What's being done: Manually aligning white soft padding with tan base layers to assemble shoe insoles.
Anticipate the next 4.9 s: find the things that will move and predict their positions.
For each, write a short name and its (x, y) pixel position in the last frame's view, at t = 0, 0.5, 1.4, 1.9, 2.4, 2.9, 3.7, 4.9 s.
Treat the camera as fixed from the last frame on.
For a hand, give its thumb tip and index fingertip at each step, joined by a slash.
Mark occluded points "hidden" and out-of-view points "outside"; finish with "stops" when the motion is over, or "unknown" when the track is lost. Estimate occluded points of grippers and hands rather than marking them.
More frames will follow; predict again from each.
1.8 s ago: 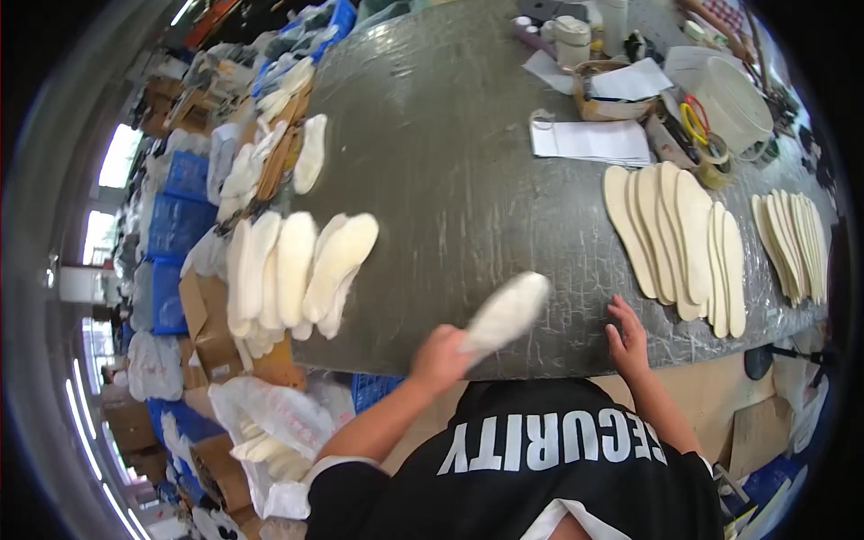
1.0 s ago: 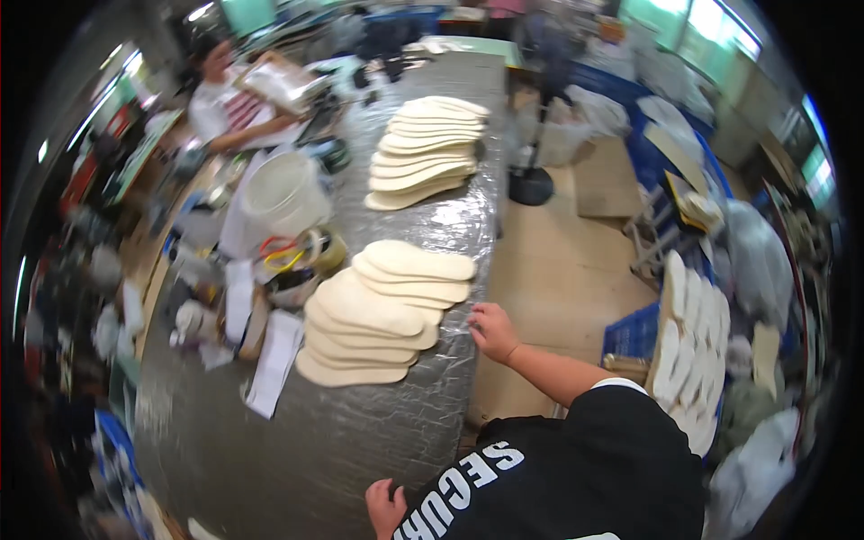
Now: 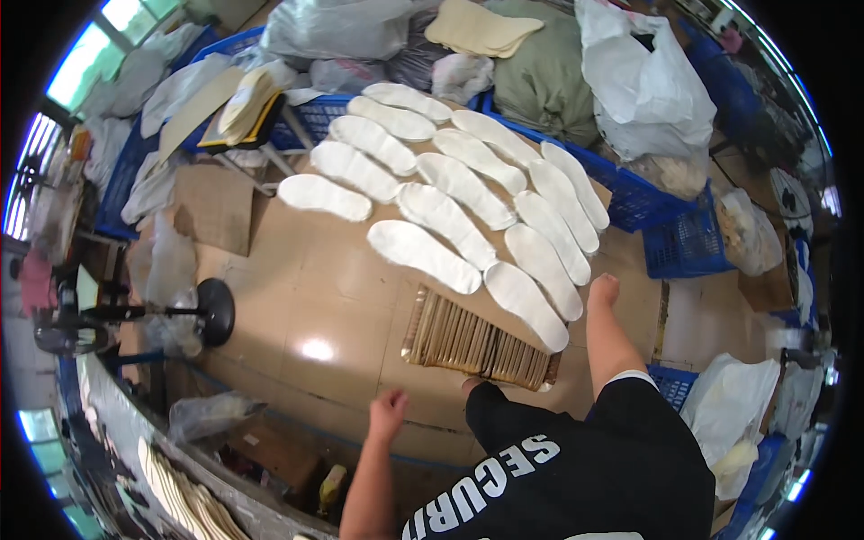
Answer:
large brown cardboard sheet: (456, 209) (470, 179) (439, 239) (400, 267) (401, 319) (461, 388) outside outside
batch of white insole pads: (462, 193) (470, 183) (443, 246) (418, 249) (414, 269) (452, 320) outside outside
white soft insole pad: (576, 185) (583, 196) (558, 330) (539, 348) (512, 373) (529, 363) (641, 522) (647, 533)
white soft insole pad: (564, 207) (568, 219) (525, 339) (502, 350) (472, 364) (483, 357) outside outside
left hand: (406, 394)/(403, 389) (432, 308)/(425, 301) (403, 441)/(418, 431) (378, 425)/(384, 407) (374, 436)/(352, 415) (433, 500)/(416, 486) outside outside
right hand: (603, 277)/(604, 283) (588, 279)/(582, 274) (545, 197)/(539, 202) (528, 193)/(519, 197) (525, 219)/(515, 218) (522, 168)/(509, 169) outside outside

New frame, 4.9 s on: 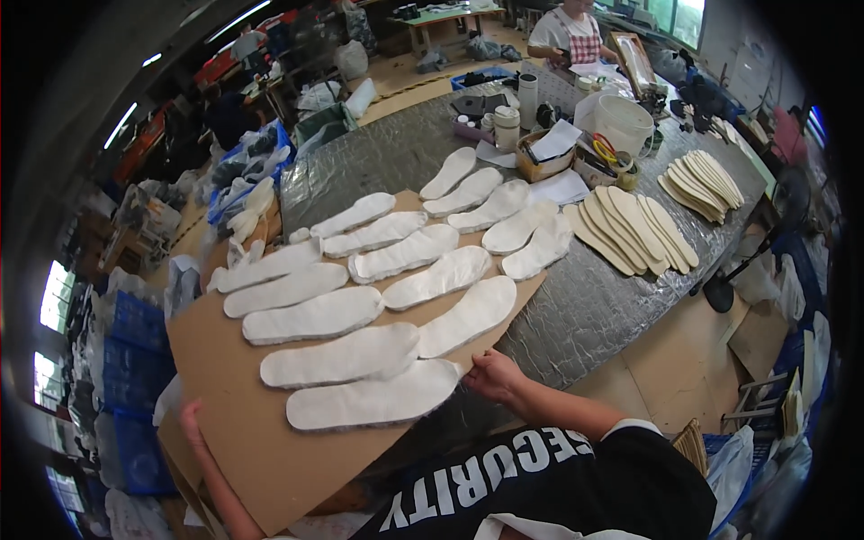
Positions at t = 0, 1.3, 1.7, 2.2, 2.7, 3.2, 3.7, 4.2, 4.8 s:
large brown cardboard sheet: (331, 344) (173, 444) (162, 436) (464, 185) (761, 331) (810, 411) (742, 289) stops
batch of white insole pads: (402, 254) (424, 259) stops
white soft insole pad: (374, 401) (441, 378) stops
white soft insole pad: (340, 358) (400, 334) stops
left hand: (197, 398)/(202, 384) (100, 453)/(109, 433) (135, 523)/(144, 496) (546, 155)/(559, 157) (633, 193)/(635, 196) (661, 275)/(664, 276) (679, 290)/(677, 291) (660, 331)/(656, 331) (499, 416)/(494, 414)
right hand: (470, 354)/(463, 346) (387, 463)/(385, 495) (425, 452)/(404, 493) (702, 343)/(682, 323) (757, 431)/(762, 415) (770, 447)/(773, 451) (821, 367)/(811, 376) (668, 345)/(663, 350) (604, 321)/(599, 321)

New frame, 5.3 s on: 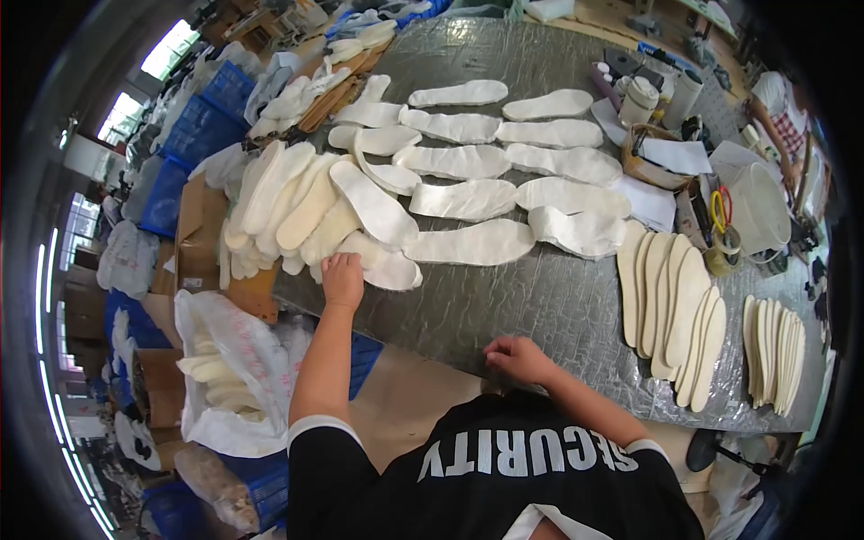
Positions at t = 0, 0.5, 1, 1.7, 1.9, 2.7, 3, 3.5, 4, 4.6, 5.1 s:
white soft insole pad: (379, 263) (379, 260) (407, 299) (466, 331) (465, 332) (470, 344) (474, 348) (480, 346) (489, 339) (503, 336) (477, 323)
left hand: (356, 268)/(357, 262) (348, 269)/(348, 266) (402, 317)/(398, 304) (454, 334)/(468, 315) (447, 330)/(456, 315) (460, 333)/(455, 327) (458, 349)/(457, 342) (444, 361)/(456, 340) (450, 347)/(450, 341) (468, 325)/(466, 325) (416, 325)/(422, 330)
right hand: (487, 359)/(486, 357) (414, 286)/(414, 295) (443, 337)/(445, 344) (485, 347)/(500, 343) (490, 344)/(501, 339) (502, 346)/(510, 342) (503, 349)/(511, 342) (511, 350)/(519, 343) (533, 344)/(540, 344) (495, 355)/(492, 357) (511, 381)/(510, 382)

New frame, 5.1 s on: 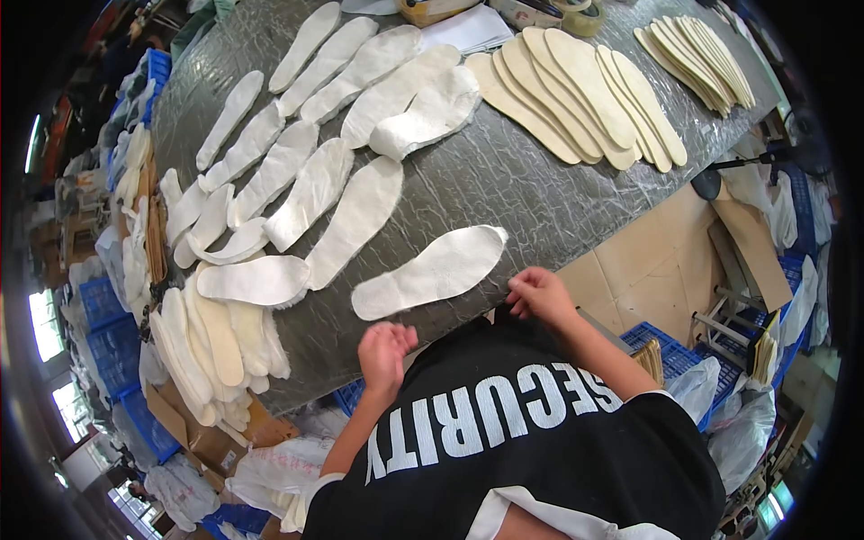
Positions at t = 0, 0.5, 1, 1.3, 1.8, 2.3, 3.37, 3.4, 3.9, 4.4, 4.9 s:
white soft insole pad: (429, 273) (444, 277) (436, 275) (450, 268) (471, 258) (490, 248) (489, 264) (490, 264) (490, 261) (454, 272) (416, 283)
tan insole base: (591, 88) (591, 88) (605, 69) (607, 55) (591, 104) (439, 274) (445, 284) (444, 285) (446, 282) (460, 267) (444, 271)
left hand: (384, 326)/(393, 324) (389, 336)/(380, 318) (497, 224)/(495, 209) (599, 148)/(601, 128) (544, 66)/(595, 93) (429, 327)/(417, 283) (432, 328)/(428, 288) (432, 328)/(428, 288) (437, 324)/(430, 282) (449, 326)/(436, 280) (405, 314)/(394, 303)
right hand: (505, 290)/(506, 290) (594, 176)/(602, 164) (645, 102)/(641, 111) (645, 68)/(638, 78) (585, 221)/(596, 201) (511, 245)/(493, 229) (507, 249)/(483, 246) (508, 250)/(483, 247) (507, 251)/(483, 247) (497, 281)/(483, 230) (503, 300)/(463, 242)

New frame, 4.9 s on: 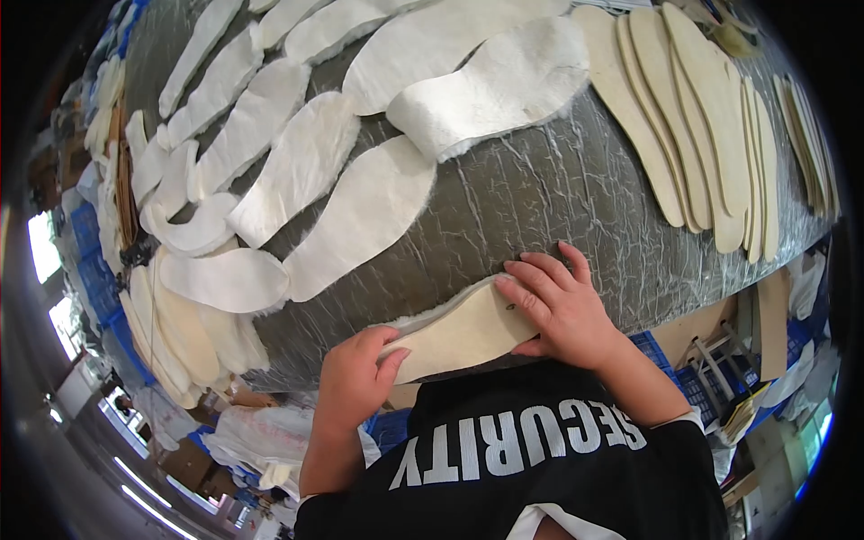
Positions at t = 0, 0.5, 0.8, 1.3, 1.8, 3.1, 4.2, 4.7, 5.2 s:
white soft insole pad: (425, 319) (431, 312) (425, 313) (387, 314) (365, 326) (335, 342) (337, 369) (390, 536) outside
tan insole base: (466, 332) (472, 324) (472, 324) (477, 317) (462, 320) (436, 334) (433, 336) (411, 453) (434, 479)
left hand: (405, 355)/(393, 336) (408, 340)/(397, 332) (403, 339)/(393, 324) (380, 335)/(378, 326) (395, 335)/(402, 336) (388, 338)/(379, 341) (415, 353)/(398, 355) (384, 465)/(345, 484) (410, 494)/(385, 504)
right hand: (526, 353)/(498, 281) (528, 351)/(504, 273) (487, 366)/(445, 311) (434, 361)/(388, 326) (449, 358)/(402, 328) (389, 330)/(384, 316) (431, 360)/(375, 296) (455, 500)/(362, 392) (480, 516)/(403, 444)

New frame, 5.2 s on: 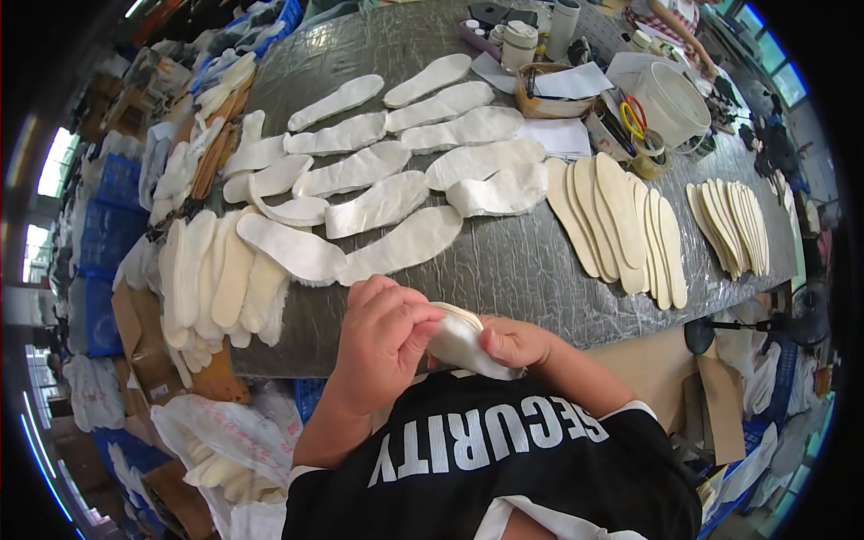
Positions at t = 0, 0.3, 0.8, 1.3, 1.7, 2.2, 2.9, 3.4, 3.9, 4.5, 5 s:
white soft insole pad: (463, 347) (462, 350) (461, 357) (442, 345) (461, 324) (480, 323) (440, 303) (517, 290) (459, 317) (293, 287) (236, 274)
tan insole base: (459, 315) (458, 320) (452, 316) (441, 311) (467, 328) (487, 341) (461, 313) (470, 320) hidden hidden hidden
left hand: (440, 330)/(431, 317) (433, 330)/(428, 321) (431, 325)/(430, 321) (414, 312)/(406, 294) (384, 264)/(397, 279) (408, 290)/(410, 291) (408, 319)/(381, 295) (435, 331)/(430, 323) (454, 352)/(440, 304) (282, 341)/(249, 315) (248, 312)/(222, 297)
right hand: (486, 340)/(425, 335) (482, 344)/(425, 334) (468, 321)/(426, 357) (454, 359)/(448, 349) (475, 314)/(468, 322) (477, 302)/(469, 309) (461, 311)/(460, 307) (448, 328)/(454, 322) (462, 344)/(462, 299) (445, 295)/(447, 285) (329, 261)/(337, 261)

